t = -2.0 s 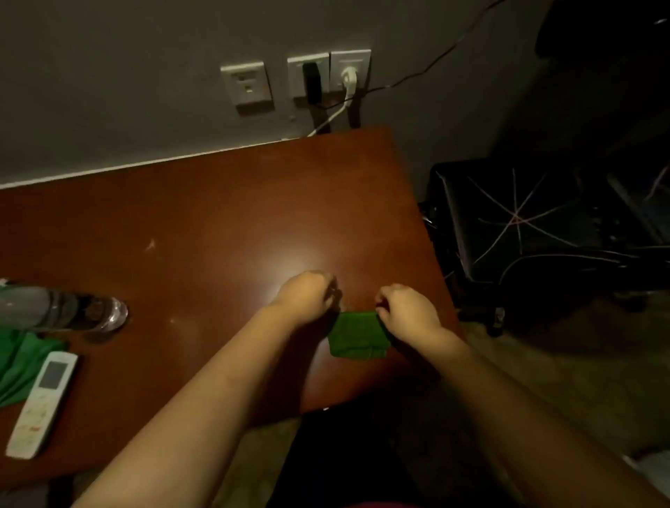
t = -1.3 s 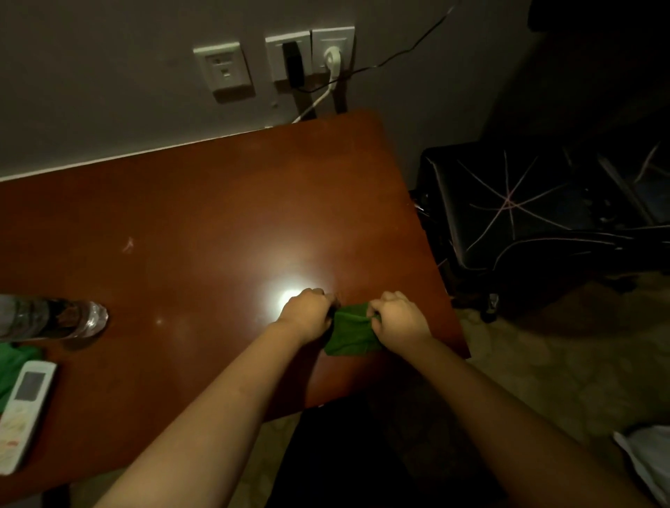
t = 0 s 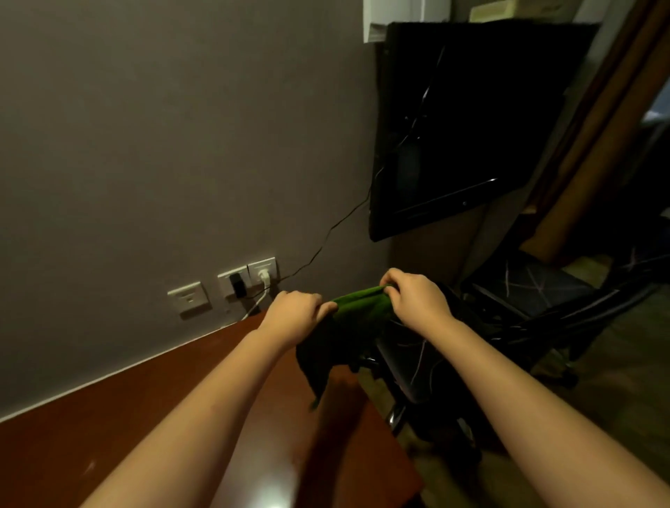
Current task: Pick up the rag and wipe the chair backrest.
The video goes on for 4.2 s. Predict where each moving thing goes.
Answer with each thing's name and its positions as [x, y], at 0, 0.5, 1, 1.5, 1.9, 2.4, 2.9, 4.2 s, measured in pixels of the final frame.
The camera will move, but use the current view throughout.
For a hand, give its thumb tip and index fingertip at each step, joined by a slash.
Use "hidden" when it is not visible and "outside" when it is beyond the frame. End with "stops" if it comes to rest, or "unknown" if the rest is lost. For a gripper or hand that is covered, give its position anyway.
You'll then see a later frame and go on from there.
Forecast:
green rag: [343, 333] [488, 353] outside [662, 345] [593, 300] [582, 318] [590, 315] [621, 366]
black mesh office chair: [445, 372] [445, 372] [445, 372] [445, 372] [445, 372] [445, 372] [445, 372] [475, 375]
left hand: [335, 301]/[316, 313] [464, 316]/[444, 316] outside/[645, 328] [638, 295]/[618, 296] [566, 268]/[551, 271] [543, 271]/[532, 275] [592, 303]/[560, 302] [606, 385]/[587, 372]
right hand: [386, 284]/[383, 285] [548, 310]/[541, 311] outside outside [621, 252]/[613, 253] [583, 258]/[574, 260] [581, 293]/[574, 297] [648, 372]/[635, 362]

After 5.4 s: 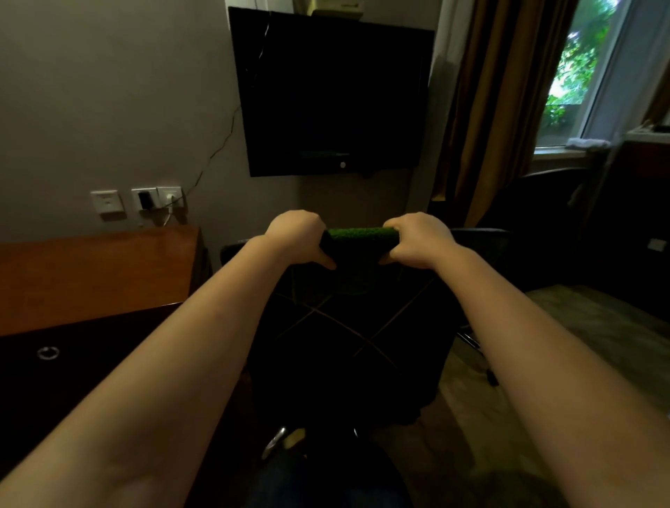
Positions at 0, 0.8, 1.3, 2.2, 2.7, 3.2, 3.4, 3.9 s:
green rag: [360, 241] [376, 251] [352, 249] [343, 251] [431, 254] [405, 248] [361, 242] [464, 259]
black mesh office chair: [354, 330] [358, 344] [358, 344] [359, 341] [359, 339] [342, 341] [334, 343] [329, 342]
left hand: [335, 266]/[309, 252] [345, 278]/[322, 255] [273, 268]/[268, 248] [241, 230]/[244, 263] [253, 227]/[254, 260] [316, 214]/[300, 239] [297, 213]/[285, 235] [289, 213]/[281, 246]
right hand: [377, 254]/[377, 234] [395, 273]/[392, 243] [327, 241]/[341, 233] [339, 226]/[349, 246] [442, 216]/[438, 244] [335, 227]/[343, 245] [345, 226]/[352, 246] [485, 229]/[480, 254]

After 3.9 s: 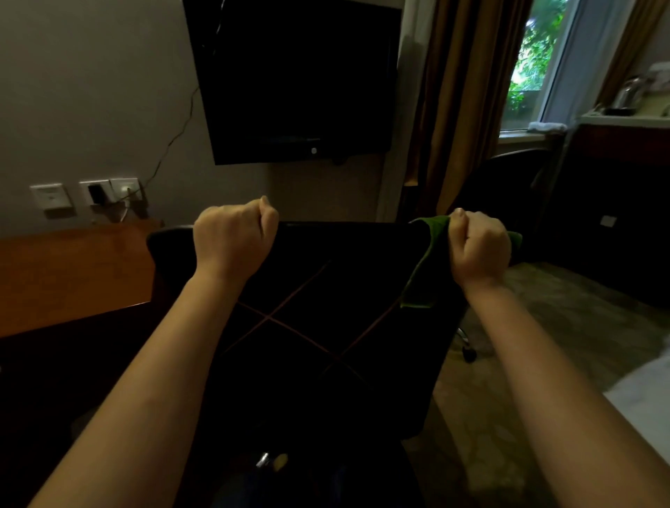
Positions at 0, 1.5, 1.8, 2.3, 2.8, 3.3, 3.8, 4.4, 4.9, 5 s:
green rag: [445, 239] [405, 223] [352, 229] [303, 233] [343, 227] [417, 221] [307, 233] [340, 333] [347, 364] [372, 378]
black mesh office chair: [309, 333] [350, 328] [353, 326] [345, 326] [354, 325] [357, 327] [335, 334] [346, 362] stops
left hand: [257, 196]/[250, 234] [222, 224]/[217, 268] [227, 226]/[226, 267] [178, 226]/[213, 234] [296, 211]/[290, 224] [286, 218]/[280, 245] [260, 219]/[267, 212] [303, 301]/[301, 296] [300, 330]/[296, 326] [328, 336]/[323, 330]
right hand: [465, 207]/[460, 233] [417, 188]/[413, 220] [354, 198]/[356, 226] [223, 236]/[231, 232] [348, 205]/[352, 221] [427, 192]/[420, 215] [317, 209]/[318, 221] [327, 330]/[343, 315] [373, 333]/[378, 346] [360, 328]/[365, 344]

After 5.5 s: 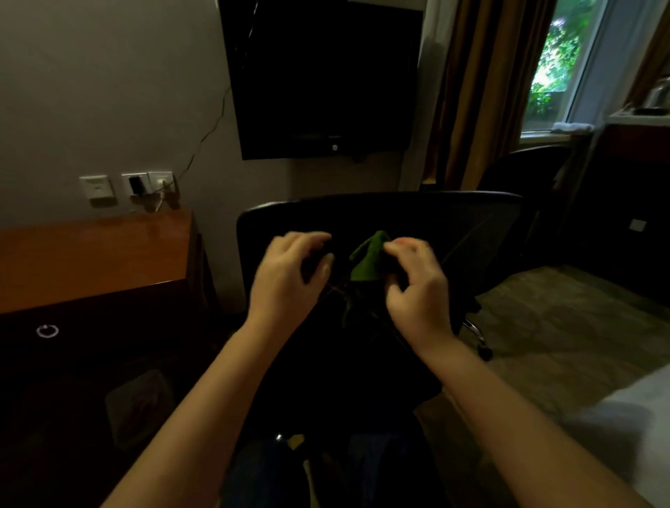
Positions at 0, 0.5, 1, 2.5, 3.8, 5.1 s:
green rag: [372, 264] [400, 200] [316, 207] [266, 211] [314, 202] [430, 214]
black mesh office chair: [361, 316] [356, 302] [352, 302] [348, 297] [354, 295] [345, 300]
left hand: [326, 256]/[327, 237] [256, 217]/[256, 197] [234, 204]/[249, 201] [227, 223]/[226, 213] [265, 192]/[277, 194] [271, 203]/[261, 205]
right hand: [396, 277]/[383, 244] [380, 232]/[396, 196] [289, 231]/[282, 201] [258, 223]/[250, 213] [311, 210]/[303, 191] [433, 217]/[443, 207]

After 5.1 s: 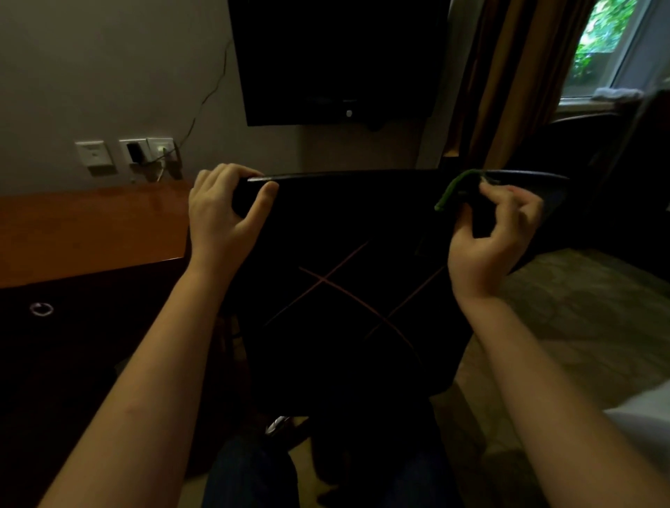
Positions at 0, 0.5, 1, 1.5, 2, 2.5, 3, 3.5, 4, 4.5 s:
green rag: [466, 197] [323, 200] [268, 198] [469, 203] [418, 204] [382, 221] [504, 221] [432, 249] [432, 245] [503, 229]
black mesh office chair: [356, 295] [350, 292] [349, 293] [341, 293] [342, 294] [327, 295] [328, 296] [321, 294] [319, 295] [322, 301]
left hand: [269, 179]/[258, 182] [255, 180]/[249, 187] [228, 167]/[248, 185] [216, 170]/[227, 178] [414, 167]/[399, 166] [370, 169]/[351, 176] [363, 168]/[347, 176] [361, 169]/[347, 175] [364, 174]/[353, 176] [362, 176]/[351, 175]
right hand: [470, 201]/[484, 189] [335, 205]/[333, 193] [277, 208]/[270, 191] [471, 208]/[468, 195] [388, 240]/[391, 208] [382, 250]/[369, 221] [479, 250]/[489, 216] [405, 260]/[386, 234] [440, 237]/[428, 210] [510, 223]/[507, 198]

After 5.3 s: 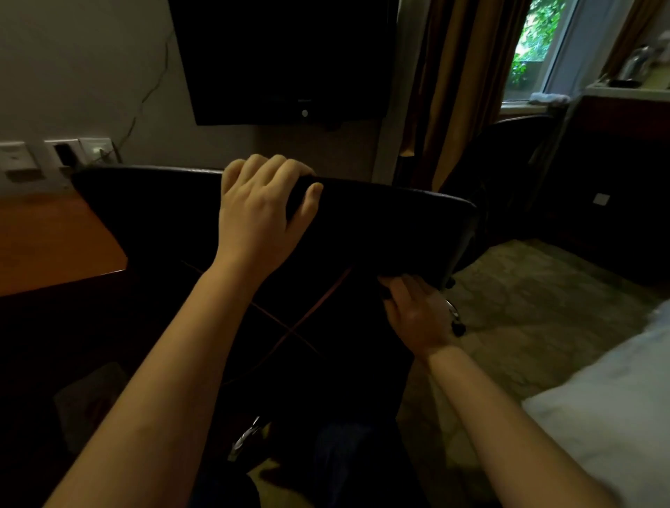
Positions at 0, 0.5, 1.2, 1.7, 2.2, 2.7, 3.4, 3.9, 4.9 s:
green rag: [403, 278] [440, 206] [423, 283] [433, 240] [466, 211] [441, 295] [478, 207] [401, 252] [482, 233]
black mesh office chair: [275, 306] [273, 308] [278, 310] [276, 310] [280, 309] [287, 311] [291, 311] [282, 308] [305, 295]
left hand: [313, 176]/[304, 174] [314, 180]/[305, 175] [314, 178]/[305, 173] [316, 179]/[311, 165] [312, 181]/[303, 170] [309, 178]/[299, 170] [310, 179]/[300, 169] [229, 194]/[210, 157] [277, 185]/[271, 154]
right hand: [386, 287]/[381, 275] [445, 203]/[441, 186] [394, 291]/[388, 273] [419, 252]/[410, 236] [459, 243]/[451, 217] [418, 310]/[405, 294] [495, 213]/[478, 189] [387, 266]/[375, 244] [477, 240]/[478, 212]

